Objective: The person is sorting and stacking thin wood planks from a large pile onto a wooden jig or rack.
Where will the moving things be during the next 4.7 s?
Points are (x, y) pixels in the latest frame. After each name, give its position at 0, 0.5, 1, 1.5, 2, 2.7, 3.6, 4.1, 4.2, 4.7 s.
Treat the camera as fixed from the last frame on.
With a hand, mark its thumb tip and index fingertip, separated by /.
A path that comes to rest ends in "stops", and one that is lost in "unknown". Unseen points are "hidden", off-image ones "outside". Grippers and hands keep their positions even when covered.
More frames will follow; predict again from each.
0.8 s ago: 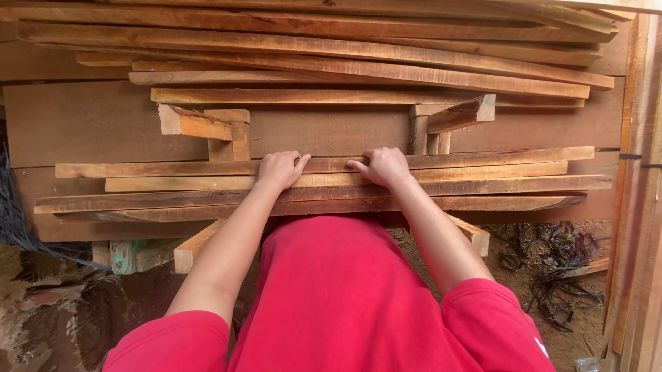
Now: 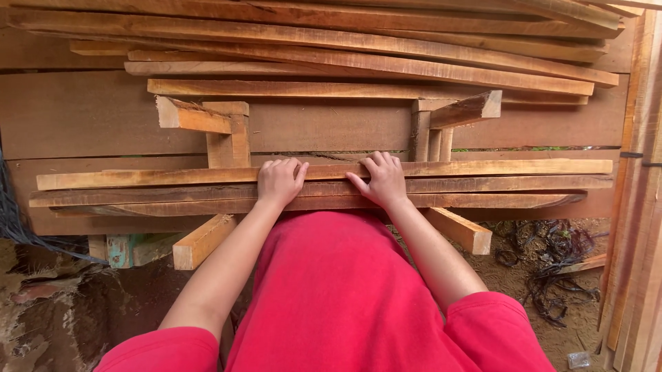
medium-length tan wood plank: (326, 172) (325, 174) (325, 174) (325, 174) (326, 175) (323, 171) (319, 205) (326, 202) (327, 202) (320, 207)
left hand: (306, 166)/(297, 170) (313, 162)/(297, 173) (311, 163)/(298, 170) (311, 160)/(298, 172) (309, 163)/(300, 170) (309, 179)/(304, 165) (305, 211)/(303, 190) (301, 206)/(303, 187) (303, 206)/(304, 187) (306, 214)/(308, 190)
right hand: (349, 176)/(361, 161) (344, 180)/(357, 164) (347, 180)/(360, 166) (342, 181)/(345, 166) (340, 183)/(345, 167) (338, 179)/(343, 163) (348, 211)/(346, 188) (353, 207)/(351, 185) (351, 208)/(351, 185) (346, 216)/(346, 191)

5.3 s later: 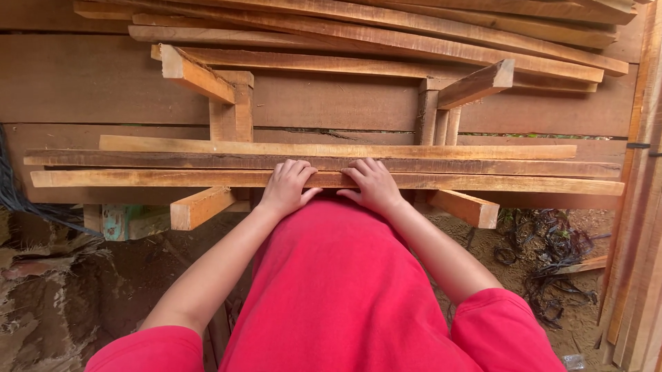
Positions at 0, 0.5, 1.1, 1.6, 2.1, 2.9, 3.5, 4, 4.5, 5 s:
long pale wood plank: hidden hidden outside outside outside (346, 112) (329, 129) (322, 127) (321, 135) (319, 139)
left hand: (318, 190)/(314, 170) (308, 152)/(301, 152) (308, 145)/(302, 149) (303, 43)/(294, 22) outside (282, 122)/(282, 95) (295, 138)/(293, 122) (309, 129)/(299, 125) (306, 133)/(297, 137) (309, 132)/(295, 140)
right hand: (341, 190)/(344, 169) (358, 153)/(367, 152) (362, 134)/(367, 133) (378, 54)/(392, 35) outside (423, 132)/(431, 108) (380, 145)/(385, 124) (355, 130)/(366, 120) (357, 132)/(365, 132) (351, 139)/(373, 138)

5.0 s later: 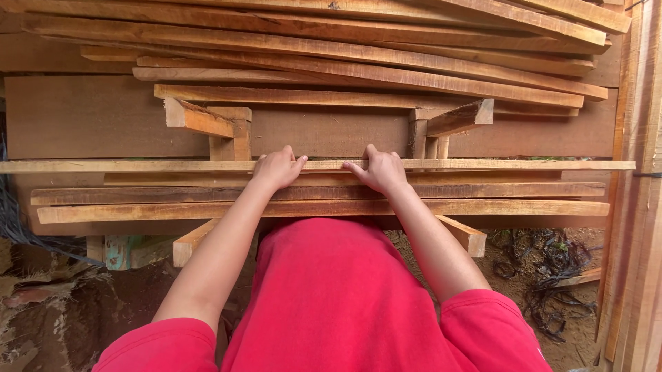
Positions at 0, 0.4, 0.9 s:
left hand: (304, 159)/(291, 166) (311, 177)/(298, 169) (310, 181)/(299, 170)
right hand: (346, 166)/(368, 163) (348, 178)/(361, 167) (348, 181)/(360, 167)

